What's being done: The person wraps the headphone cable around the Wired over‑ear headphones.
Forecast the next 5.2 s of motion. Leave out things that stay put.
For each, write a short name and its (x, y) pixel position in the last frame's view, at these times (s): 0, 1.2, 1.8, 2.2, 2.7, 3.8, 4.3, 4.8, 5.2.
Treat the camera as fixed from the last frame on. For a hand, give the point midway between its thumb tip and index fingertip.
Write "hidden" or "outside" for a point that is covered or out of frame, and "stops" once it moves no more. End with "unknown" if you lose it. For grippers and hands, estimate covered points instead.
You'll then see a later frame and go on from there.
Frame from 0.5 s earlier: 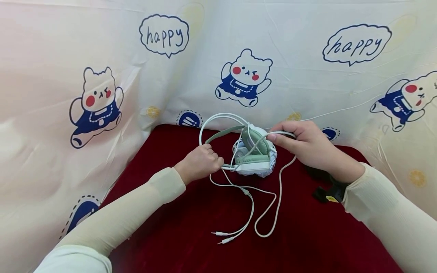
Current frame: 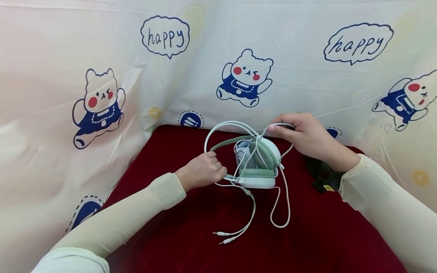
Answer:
white and green wired headphones: (246, 155) (250, 168) (251, 171) (251, 172) (254, 167) (266, 140) (262, 133) (259, 125) (260, 118)
left hand: (213, 169) (214, 179) (214, 183) (214, 183) (216, 181) (233, 156) (233, 150) (231, 143) (233, 137)
right hand: (261, 131) (272, 126) (270, 126) (270, 127) (268, 126) (258, 126) (251, 130) (241, 138) (241, 142)

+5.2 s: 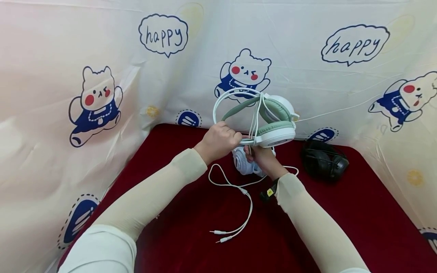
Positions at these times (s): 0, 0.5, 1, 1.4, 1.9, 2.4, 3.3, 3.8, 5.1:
white and green wired headphones: (257, 118) (257, 116) (256, 117) (254, 117) (250, 118) (241, 124) (237, 130) (237, 132) (241, 147)
left hand: (231, 137) (228, 134) (227, 136) (225, 135) (222, 136) (215, 141) (211, 146) (211, 148) (209, 161)
right hand: (239, 141) (239, 146) (234, 150) (231, 155) (232, 166) (236, 172) (252, 150) (252, 143) (268, 122)

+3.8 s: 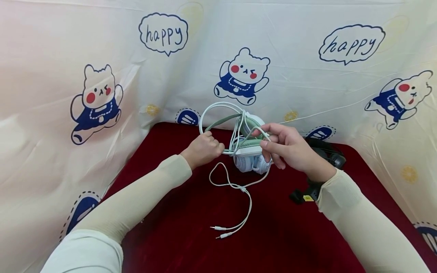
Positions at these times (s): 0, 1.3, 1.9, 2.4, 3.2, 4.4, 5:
white and green wired headphones: (237, 130) (241, 144) (245, 152) (248, 158) (250, 164) (263, 150) (265, 143)
left hand: (211, 146) (209, 159) (212, 166) (214, 170) (216, 174) (230, 164) (230, 158)
right hand: (252, 139) (267, 119) (270, 118) (268, 119) (270, 120) (270, 113) (270, 117)

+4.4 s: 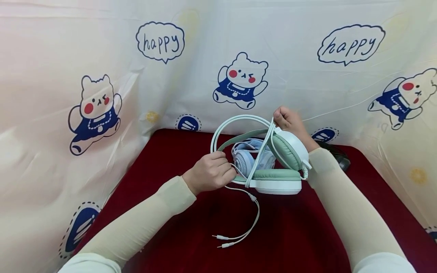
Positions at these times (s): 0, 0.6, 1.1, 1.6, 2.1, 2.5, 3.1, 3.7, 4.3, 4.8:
white and green wired headphones: (262, 155) (263, 148) (264, 143) (259, 133) (257, 126) (257, 125) (255, 121) (248, 117) (245, 116) (240, 116)
left hand: (227, 171) (228, 165) (229, 161) (229, 153) (230, 145) (230, 143) (228, 139) (221, 135) (220, 134) (216, 133)
right hand: (269, 117) (267, 122) (269, 119) (248, 131) (242, 138) (240, 140) (237, 146) (233, 153) (229, 157) (227, 165)

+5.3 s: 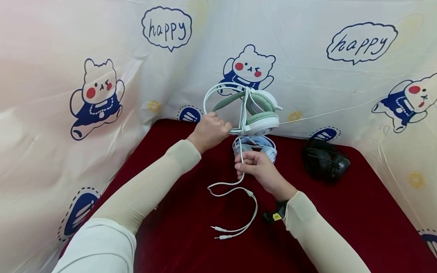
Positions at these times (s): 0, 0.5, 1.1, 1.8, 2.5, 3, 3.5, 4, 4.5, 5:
white and green wired headphones: (244, 109) (244, 111) (247, 123) (243, 135) (246, 143) (245, 147) (250, 156) (252, 159) stops
left hand: (219, 126) (220, 127) (222, 139) (220, 150) (217, 158) (214, 160) (218, 166) stops
right hand: (229, 165) (233, 166) (248, 151) (258, 139) (266, 128) (269, 127) (268, 127) (268, 125) stops

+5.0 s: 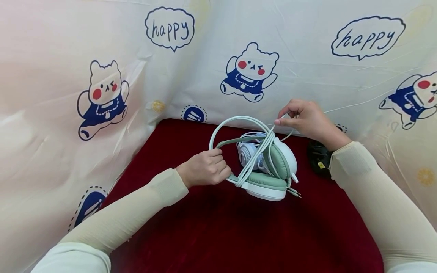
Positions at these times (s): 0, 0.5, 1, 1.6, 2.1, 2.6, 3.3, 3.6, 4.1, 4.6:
white and green wired headphones: (255, 159) (257, 157) (263, 155) (269, 143) (266, 138) (262, 131) (254, 121) (252, 120) (250, 119) (251, 115)
left hand: (222, 168) (223, 167) (227, 167) (232, 156) (233, 151) (232, 147) (229, 140) (228, 140) (226, 134) (227, 131)
right hand: (271, 121) (273, 118) (271, 120) (271, 127) (256, 133) unknown

